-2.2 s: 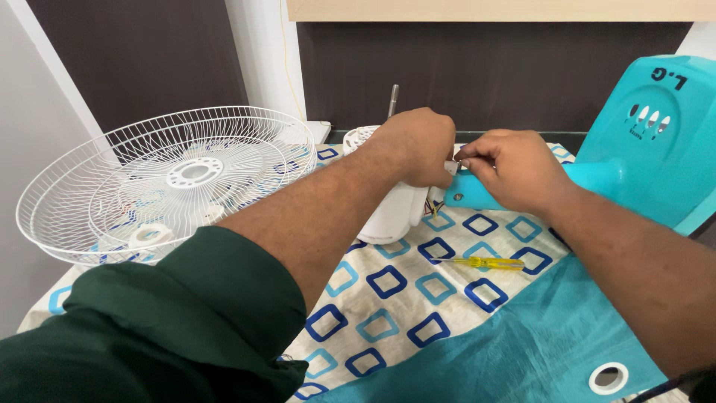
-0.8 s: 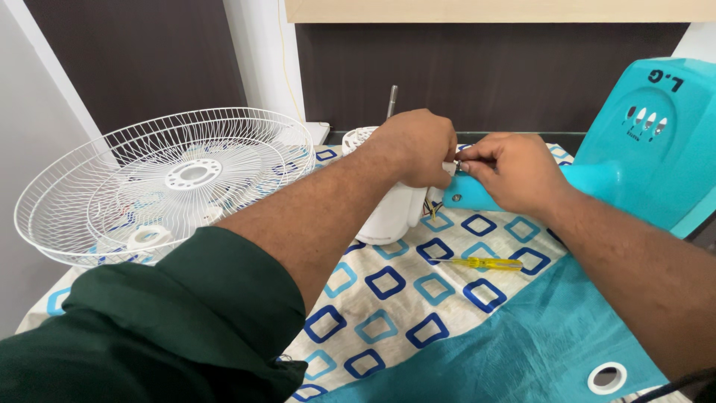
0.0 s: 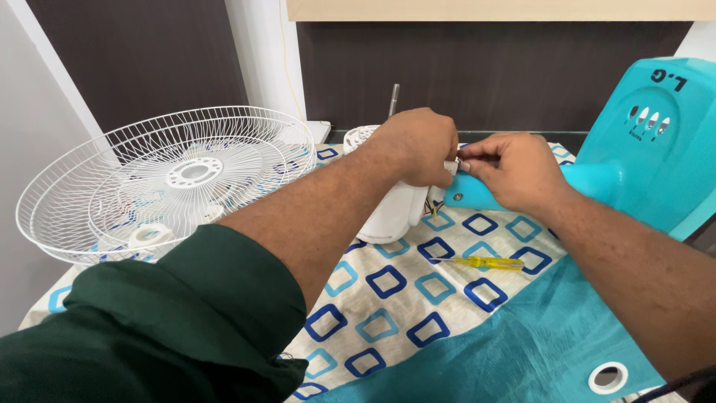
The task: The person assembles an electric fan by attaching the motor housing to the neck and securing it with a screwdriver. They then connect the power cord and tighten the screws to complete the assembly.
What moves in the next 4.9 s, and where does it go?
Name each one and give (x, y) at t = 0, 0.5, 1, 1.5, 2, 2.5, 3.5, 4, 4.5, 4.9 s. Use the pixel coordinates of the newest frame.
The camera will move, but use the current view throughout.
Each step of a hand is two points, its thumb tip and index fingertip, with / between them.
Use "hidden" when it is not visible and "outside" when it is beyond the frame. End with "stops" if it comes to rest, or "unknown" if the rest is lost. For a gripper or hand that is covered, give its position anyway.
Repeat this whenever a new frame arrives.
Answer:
yellow-handled screwdriver: (481, 263) (481, 263) (484, 230) (537, 110) (485, 98) (477, 101) (480, 103) (481, 101) (479, 312) hidden
right hand: (465, 167)/(462, 155) (488, 197)/(484, 189) (500, 245)/(494, 235) (538, 115)/(524, 102) (482, 90)/(490, 75) (470, 101)/(495, 54) (471, 102)/(493, 60) (466, 106)/(485, 72) (481, 164)/(470, 150) (446, 272)/(449, 234)

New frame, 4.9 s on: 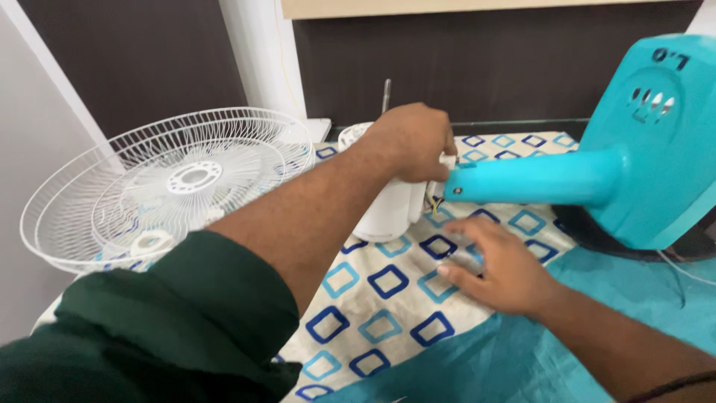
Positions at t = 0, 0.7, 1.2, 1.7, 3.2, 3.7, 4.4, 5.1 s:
small metal screw: (445, 260) (445, 260) (445, 260) (447, 254) hidden (460, 159) (455, 166) (455, 167)
left hand: (437, 176)/(448, 154) (436, 182)/(447, 156) (436, 185)/(445, 156) (436, 185)/(445, 156) (429, 195)/(430, 172) (416, 194)/(425, 164) (400, 213)/(412, 153) (401, 214)/(413, 154)
right hand: (446, 270)/(448, 231) (457, 259)/(450, 251) (456, 259)/(451, 252) (455, 260)/(451, 255) (454, 243)/(457, 239) (465, 162)/(463, 150) (464, 164)/(459, 153) (461, 165)/(460, 160)

